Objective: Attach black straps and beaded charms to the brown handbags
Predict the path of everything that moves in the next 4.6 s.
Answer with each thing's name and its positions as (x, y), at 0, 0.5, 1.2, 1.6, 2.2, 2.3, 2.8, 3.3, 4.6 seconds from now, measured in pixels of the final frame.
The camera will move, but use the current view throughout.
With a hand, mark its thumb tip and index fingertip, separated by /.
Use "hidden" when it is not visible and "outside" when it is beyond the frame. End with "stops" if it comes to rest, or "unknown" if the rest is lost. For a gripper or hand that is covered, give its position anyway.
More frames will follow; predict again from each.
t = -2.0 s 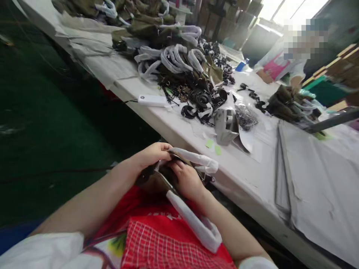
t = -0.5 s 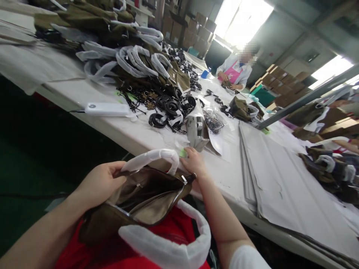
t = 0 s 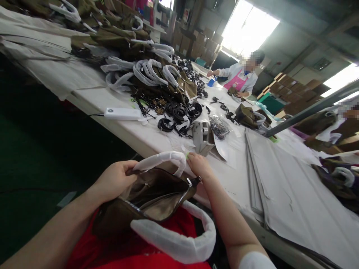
brown handbag with white-wrapped handles: (147, 200) (146, 200) (134, 212) (135, 218) (132, 225) (134, 226) (138, 223) (143, 225) (133, 237)
small green tag: (188, 157) (174, 174) hidden hidden hidden hidden hidden hidden hidden
left hand: (144, 177)/(147, 172) (145, 176)/(147, 172) (149, 180)/(148, 179) (148, 186)/(147, 183) (149, 188)/(149, 185) (149, 189)/(150, 185) (148, 189)/(149, 190) (148, 187)/(153, 186) (152, 196)/(153, 197)
right hand: (188, 159)/(187, 160) (186, 173)/(176, 172) (146, 189)/(146, 186) (150, 197)/(149, 197) (142, 202)/(139, 206) (143, 200)/(141, 202) unknown

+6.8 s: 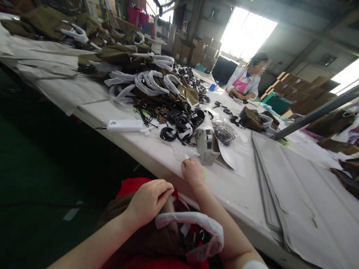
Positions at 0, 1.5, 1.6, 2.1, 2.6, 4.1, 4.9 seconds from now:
brown handbag with white-wrapped handles: (154, 228) (147, 244) (146, 244) (143, 241) (140, 245) (179, 191) (172, 206)
thin plastic loop fastener: hidden (174, 196) (177, 183) (170, 202) (169, 201) (198, 186) (201, 193)
left hand: (172, 189)/(173, 192) (170, 198)/(173, 201) (166, 198)/(169, 207) (163, 192)/(164, 208) (162, 194)/(163, 209) (176, 139)/(172, 136) (180, 164)/(182, 158)
right hand: (184, 163)/(183, 166) (179, 195)/(175, 199) (186, 188)/(184, 194) (178, 217)/(178, 230) (179, 212)/(178, 223) (206, 185)/(198, 194) (203, 193)/(197, 198)

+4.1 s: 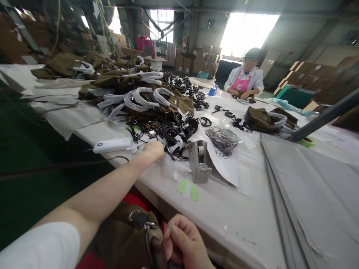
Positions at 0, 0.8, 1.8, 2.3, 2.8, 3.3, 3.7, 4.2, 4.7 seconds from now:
brown handbag with white-wrapped handles: (134, 238) (128, 258) (128, 250) (130, 242) (129, 241) (136, 228) (142, 215) (144, 216) (141, 217)
thin plastic loop fastener: (165, 226) (172, 235) (152, 209) (152, 206) (151, 205) (158, 197) (164, 190) hidden hidden
coiled black strap: hidden (173, 174) (179, 177) (179, 177) (178, 178) (177, 178) stops
left hand: (164, 154)/(161, 151) (162, 186)/(167, 179) (151, 205)/(156, 197) (152, 204)/(158, 197) (152, 202)/(157, 196) (155, 191)/(156, 192) (162, 191)/(163, 190) (162, 195)/(161, 201) (161, 197)/(161, 202)
right hand: (173, 226)/(167, 236) (171, 238)/(168, 242) (149, 216)/(149, 223) (149, 209)/(149, 215) (150, 209)/(150, 214) (158, 204)/(164, 198) (161, 199)/(162, 195) (164, 200)/(165, 200) (162, 202)/(162, 190)

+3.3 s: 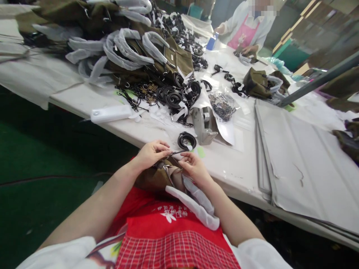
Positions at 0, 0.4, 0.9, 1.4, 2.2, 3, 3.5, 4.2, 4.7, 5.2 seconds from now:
brown handbag with white-wrapped handles: (163, 178) (168, 170) (169, 170) (167, 171) (168, 172) (168, 164) (168, 169) (158, 167) (150, 167) (145, 160)
thin plastic loop fastener: (175, 157) (181, 151) hidden hidden hidden hidden hidden hidden hidden hidden
coiled black strap: (187, 141) (187, 140) (187, 140) (187, 140) (187, 140) (186, 140) (186, 134) (167, 167) (151, 161) hidden
left hand: (173, 152)/(171, 154) (181, 152)/(179, 151) (181, 155)/(180, 159) (181, 156)/(180, 160) (180, 157)/(178, 162) (162, 169)/(172, 166) (165, 177)/(166, 175) (159, 173)/(154, 176) (149, 175)/(136, 183) (128, 137)/(118, 151)
right hand: (177, 161)/(180, 157) (183, 157)/(180, 155) (182, 158)/(182, 158) (181, 160)/(178, 151) (181, 162)/(177, 146) (194, 149)/(187, 145) (190, 140)/(190, 140) (174, 179)/(174, 175) (161, 172)/(163, 165) (163, 157)/(162, 159)

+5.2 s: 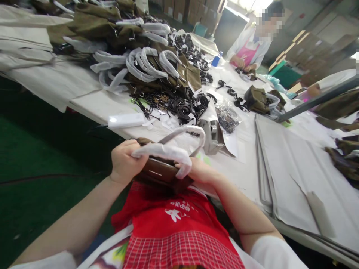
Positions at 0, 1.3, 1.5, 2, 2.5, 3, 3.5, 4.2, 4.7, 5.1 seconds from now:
beaded charm with metal ring: hidden hidden hidden hidden hidden hidden (145, 90) (176, 176) (180, 177) (182, 177)
left hand: (149, 147)/(140, 160) (156, 150)/(147, 158) (157, 154)/(147, 157) (135, 122)/(137, 124) (145, 109)/(140, 107) (150, 105)/(147, 100) (141, 80)/(142, 80) (173, 175)/(173, 175) (176, 177)/(177, 175) (178, 178)/(180, 175)
right hand: (177, 167)/(174, 168) (185, 169)/(183, 163) (191, 165)/(190, 163) (190, 160)/(188, 163) (196, 172)/(194, 176) (196, 171)/(195, 175) (197, 188)/(192, 190) (179, 170)/(174, 170) (183, 174)/(180, 170) (184, 175)/(184, 171)

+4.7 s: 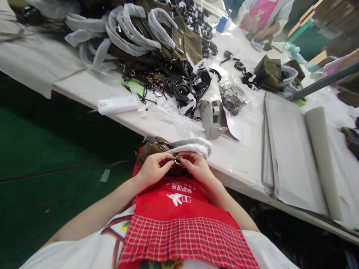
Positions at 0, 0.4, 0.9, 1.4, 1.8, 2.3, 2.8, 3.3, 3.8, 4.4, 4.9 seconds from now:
brown handbag with white-wrapped handles: (165, 157) (165, 157) (165, 157) (165, 157) (165, 157) (165, 157) (169, 160) (165, 158) (162, 158) (161, 159) (157, 163)
beaded charm with metal ring: (178, 163) (180, 163) (184, 161) (186, 163) (192, 169) (201, 178) (204, 188) (190, 171) (185, 180) (183, 164) (187, 166)
left hand: (174, 162)/(176, 160) (175, 164)/(178, 161) (180, 160)/(181, 160) (185, 166)/(189, 166) (192, 163)/(188, 164) (195, 163)/(194, 166) (202, 168)/(198, 165) (195, 152)/(189, 160) (193, 151)/(188, 156) (176, 131)/(173, 138) (185, 153)/(180, 156)
right hand: (180, 160)/(178, 156) (182, 161)/(182, 157) (184, 162)/(179, 159) (187, 163)/(180, 157) (192, 161)/(188, 165) (207, 168)/(207, 178) (207, 180)/(208, 188) (193, 165)/(192, 171) (186, 172)/(185, 181) (190, 168)/(187, 162) (191, 162)/(192, 155)

